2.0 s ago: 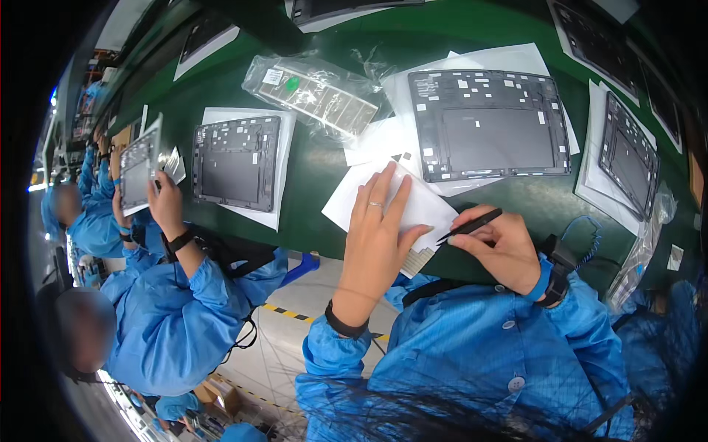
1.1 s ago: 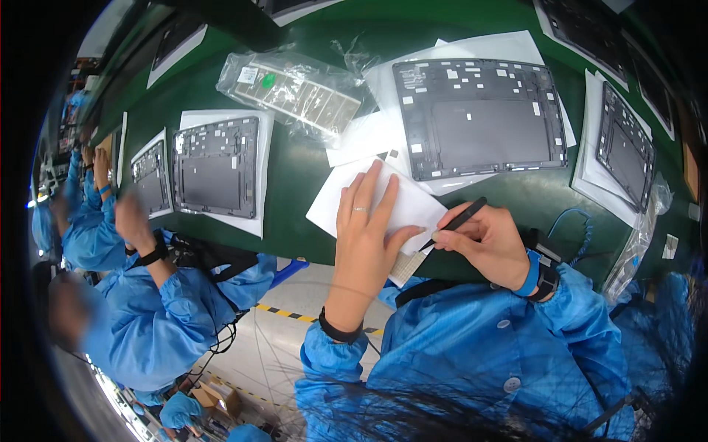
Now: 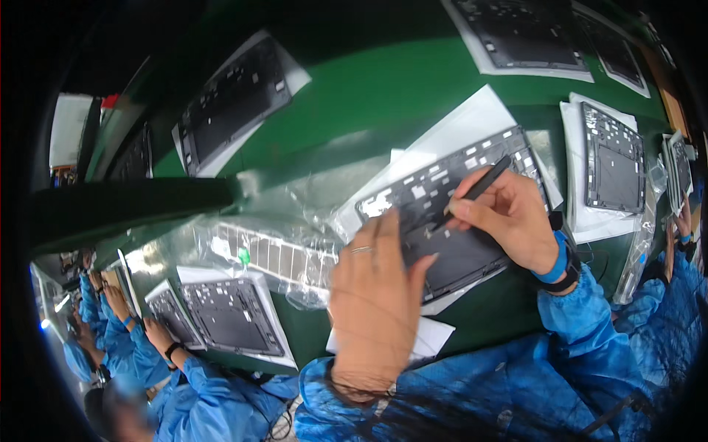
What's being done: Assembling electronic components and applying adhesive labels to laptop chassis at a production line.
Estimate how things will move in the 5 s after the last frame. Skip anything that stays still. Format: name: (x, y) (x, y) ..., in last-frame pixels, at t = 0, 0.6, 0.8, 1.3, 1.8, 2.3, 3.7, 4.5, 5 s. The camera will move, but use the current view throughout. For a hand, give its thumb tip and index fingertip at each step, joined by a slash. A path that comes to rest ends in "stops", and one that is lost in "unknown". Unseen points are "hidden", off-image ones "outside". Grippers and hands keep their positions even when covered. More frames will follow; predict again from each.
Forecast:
black tweezers: (473, 191) (410, 296) (412, 294) (482, 192) (467, 151) (467, 155) (458, 314) (469, 333) (479, 339)
left hand: (425, 263)/(393, 215) (407, 350)/(396, 323) (408, 348)/(397, 322) (407, 351)/(390, 325) (384, 334)/(380, 328) (398, 301)/(392, 290) (407, 348)/(394, 331) (415, 356)/(403, 353) (414, 357)/(405, 358)
right hand: (459, 202)/(457, 190) (404, 316)/(406, 305) (407, 313)/(406, 301) (458, 208)/(457, 195) (438, 159)/(446, 152) (436, 164)/(444, 154) (444, 329)/(448, 304) (456, 348)/(463, 324) (456, 355)/(467, 334)

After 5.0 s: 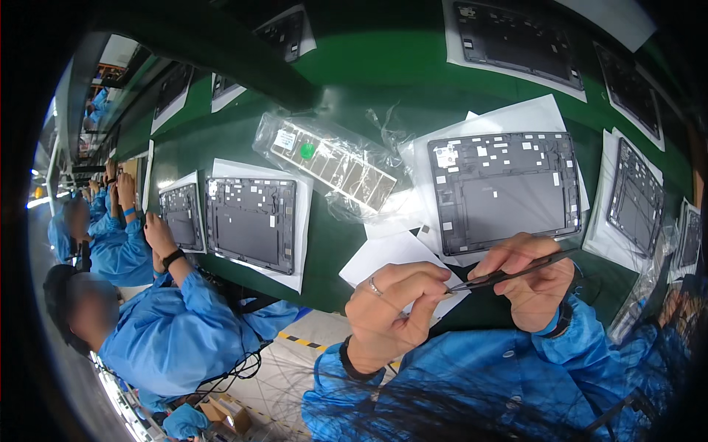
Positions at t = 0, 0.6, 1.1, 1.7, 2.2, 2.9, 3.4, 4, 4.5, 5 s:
black tweezers: (513, 271) (480, 299) (499, 252) (492, 294) (594, 276) (593, 204) (586, 160) (643, 217) (662, 245) hidden
dark laptop chassis with white liner: (517, 44) (517, 44) (517, 44) (517, 44) (517, 44) (456, 32) (608, 75) (659, 212) (665, 208) (665, 208)
dark laptop chassis with white liner: (631, 92) (631, 92) (631, 92) (631, 92) (631, 92) (631, 92) (631, 92) (631, 92) (585, 62) (617, 67)
left hand: (444, 286)/(441, 279) (410, 312)/(409, 321) (368, 249)/(367, 243) (379, 265)/(366, 269) (370, 256)/(376, 249) (386, 36)/(382, 50) (508, 22)/(503, 11) (608, 188)/(606, 181) (526, 51)/(503, 46) (580, 54)/(572, 57)
right hand: (488, 287)/(505, 262) (462, 315)/(459, 298) (487, 264)/(485, 248) (480, 308)/(481, 293) (586, 282)/(566, 286) (507, 67)/(514, 78) (627, 142)/(574, 137) (673, 239)/(666, 229) (656, 233)/(660, 229) (627, 260)/(621, 241)

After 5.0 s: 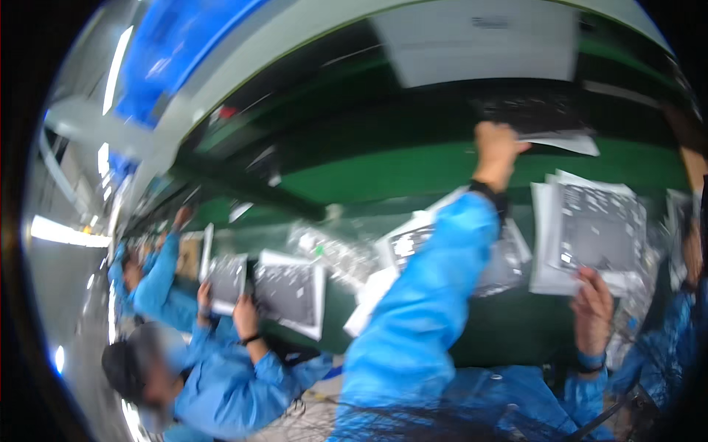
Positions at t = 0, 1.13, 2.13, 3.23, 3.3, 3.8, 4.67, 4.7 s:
dark laptop chassis with white liner: (533, 117) (589, 224) stops
dark laptop chassis with white liner: (285, 292) (285, 292) (313, 318) (321, 310) stops
left hand: (504, 122)/(503, 125) (314, 303)/(302, 293) (310, 340)/(299, 327) (307, 347)/(289, 323) (305, 343)/(285, 318) (307, 325)/(289, 305) stops

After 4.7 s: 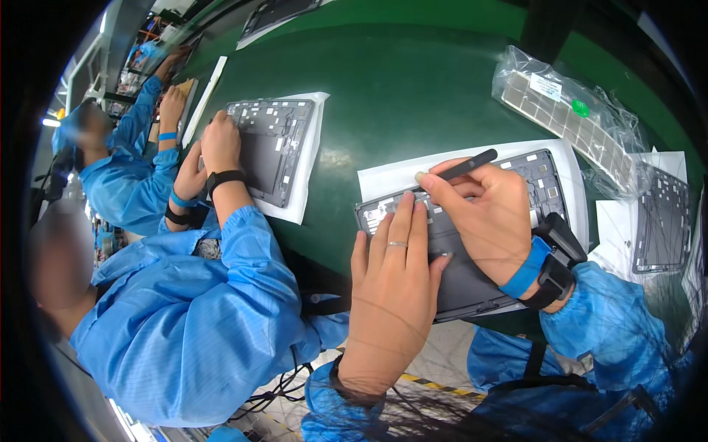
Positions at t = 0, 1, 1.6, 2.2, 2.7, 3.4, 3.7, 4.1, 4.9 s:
black tweezers: (458, 170) (652, 291) (633, 295) (627, 299) (628, 299) (629, 298) (622, 299) (649, 291) (671, 188)
left hand: (441, 264)/(417, 207) (561, 314)/(580, 285) (582, 320)/(592, 286) (581, 321)/(591, 286) (587, 319)/(598, 285) (580, 320)/(590, 293) (576, 322)/(591, 294) (583, 328)/(594, 293) (644, 252)/(651, 196)
right hand: (429, 180)/(433, 177) (641, 298)/(640, 284) (619, 301)/(622, 288) (615, 295)/(619, 289) (616, 296)/(621, 289) (617, 296)/(620, 286) (608, 297)/(614, 289) (640, 283)/(642, 274) (662, 180)/(661, 177)

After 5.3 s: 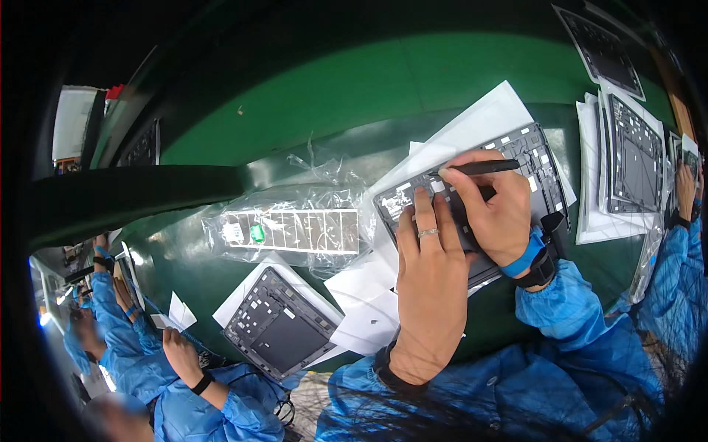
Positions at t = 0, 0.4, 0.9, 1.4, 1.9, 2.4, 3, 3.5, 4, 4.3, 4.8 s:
black tweezers: (478, 168) (475, 167) (472, 168) (467, 164) (529, 178) (437, 296) (431, 251) (424, 248) (422, 253) (549, 182) (573, 164)
dark laptop chassis with white liner: (469, 207) (469, 207) (469, 207) (469, 207) (483, 191) (495, 178) (495, 178) (495, 178) (495, 178) (495, 178) (484, 195)
left hand: (465, 257)/(439, 201) (460, 251)/(438, 198) (462, 248)/(437, 194) (448, 226)/(433, 180) (404, 295)/(368, 255) (434, 319)/(412, 293) (444, 316)/(424, 289) (441, 317)/(424, 290) (438, 316)/(420, 289) (480, 304)/(458, 263) (506, 275)/(490, 234)
right hand: (448, 175)/(452, 167) (446, 174)/(452, 165) (443, 175)/(450, 164) (444, 169)/(449, 161) (518, 202)/(514, 172) (446, 297)/(428, 279) (419, 266)/(415, 255) (414, 265)/(412, 254) (409, 270)/(407, 262) (534, 187)/(526, 178) (561, 160)/(556, 156)

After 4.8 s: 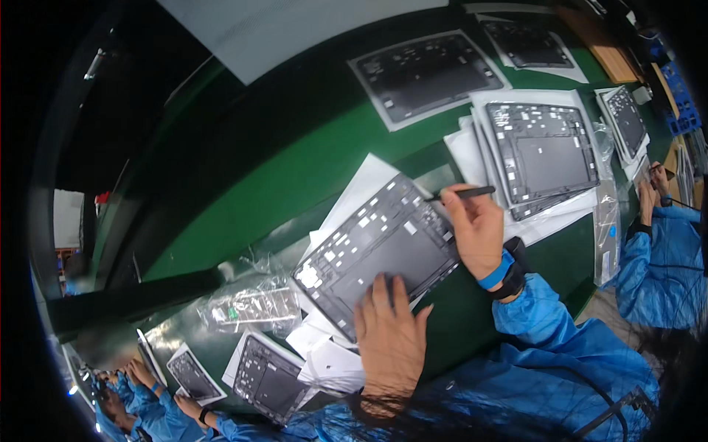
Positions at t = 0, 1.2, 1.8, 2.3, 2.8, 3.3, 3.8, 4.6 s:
black tweezers: (462, 193) (494, 199) (400, 157) hidden hidden hidden hidden (586, 120)
dark laptop chassis with white liner: (378, 254) (365, 262) (377, 273) (392, 276) (380, 277) (241, 160) (228, 171) (228, 171)
dark laptop chassis with white liner: (427, 76) (427, 76) (427, 76) (427, 76) (427, 76) (427, 76) (362, 88) (562, 129)
left hand: (424, 310)/(395, 282) (462, 253)/(431, 211) (435, 326)/(406, 300) (379, 310)/(343, 289) (312, 275)/(321, 270) (196, 201)/(209, 194) (329, 142)/(306, 147) (467, 149)/(464, 147)
right hand: (447, 196)/(446, 192) (480, 195)/(470, 186) (385, 165)/(396, 158) (432, 191)/(433, 174) (462, 153)/(472, 134) (453, 63)/(468, 64) (423, 92)/(432, 89) (583, 132)/(584, 129)

